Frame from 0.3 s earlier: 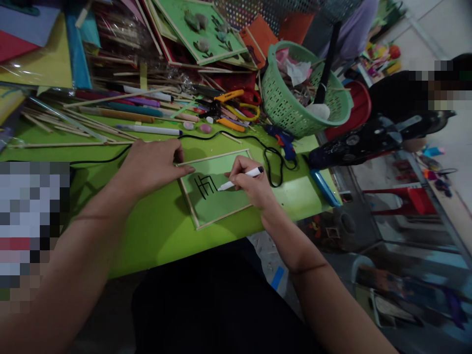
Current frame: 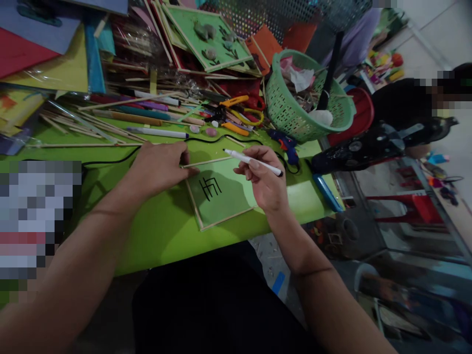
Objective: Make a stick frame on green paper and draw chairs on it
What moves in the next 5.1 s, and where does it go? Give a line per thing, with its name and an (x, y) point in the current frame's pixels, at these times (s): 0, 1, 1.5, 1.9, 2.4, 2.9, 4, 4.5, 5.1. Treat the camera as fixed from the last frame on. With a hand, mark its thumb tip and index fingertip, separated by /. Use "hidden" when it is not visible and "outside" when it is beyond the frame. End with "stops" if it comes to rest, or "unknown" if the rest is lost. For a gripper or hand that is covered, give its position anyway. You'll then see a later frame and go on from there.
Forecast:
white marker with black end: (254, 162) (226, 170) (224, 171) (227, 170) (226, 170) (227, 169) (224, 172) stops
right hand: (248, 159)/(247, 155) (211, 170)/(220, 172) (209, 173)/(217, 174) (213, 169)/(221, 172) (213, 170)/(221, 172) (214, 169)/(221, 171) (209, 173)/(218, 174) (206, 173)/(216, 174) (205, 170)/(216, 172)

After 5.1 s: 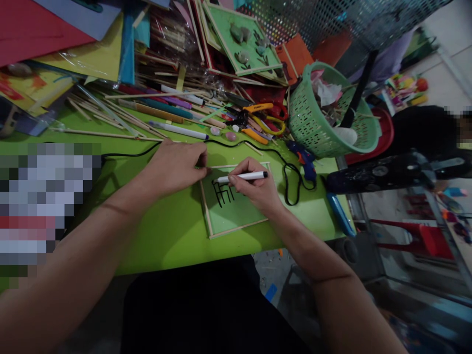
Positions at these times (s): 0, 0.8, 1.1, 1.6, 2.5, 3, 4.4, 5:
white marker with black end: (241, 178) (245, 177) (246, 177) (251, 173) (246, 184) (246, 183) stops
right hand: (225, 175)/(233, 178) (231, 174)/(239, 178) (232, 175)/(239, 178) (239, 171)/(241, 171) (229, 185)/(238, 185) (229, 185)/(240, 185) (227, 183)/(237, 183) (231, 181)/(241, 182)

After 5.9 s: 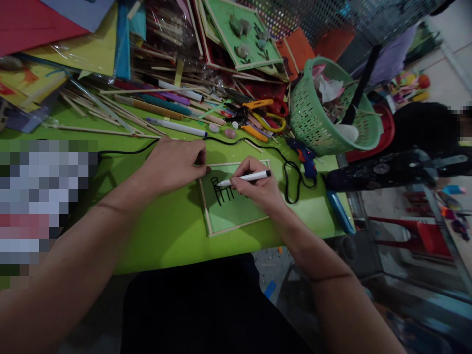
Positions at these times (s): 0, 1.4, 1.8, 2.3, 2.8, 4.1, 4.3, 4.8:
white marker with black end: (244, 179) (243, 178) (246, 177) (244, 177) (243, 178) (259, 179) stops
right hand: (227, 179)/(237, 180) (226, 178)/(236, 179) (230, 177)/(239, 178) (228, 176)/(237, 178) (226, 178)/(236, 178) (248, 178)/(250, 177) (244, 181)/(249, 179) (244, 181)/(247, 179)

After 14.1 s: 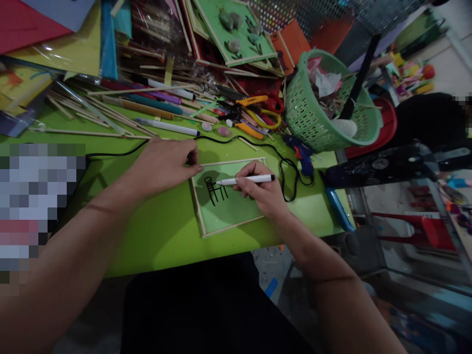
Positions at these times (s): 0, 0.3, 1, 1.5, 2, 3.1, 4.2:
white marker with black end: (246, 180) (250, 177) (250, 179) (243, 182) (243, 182) (259, 175) (243, 183)
right hand: (234, 178)/(238, 180) (239, 173)/(244, 176) (238, 174)/(243, 177) (232, 180)/(236, 181) (231, 181)/(235, 181) (253, 170)/(255, 173) (230, 182)/(237, 181)

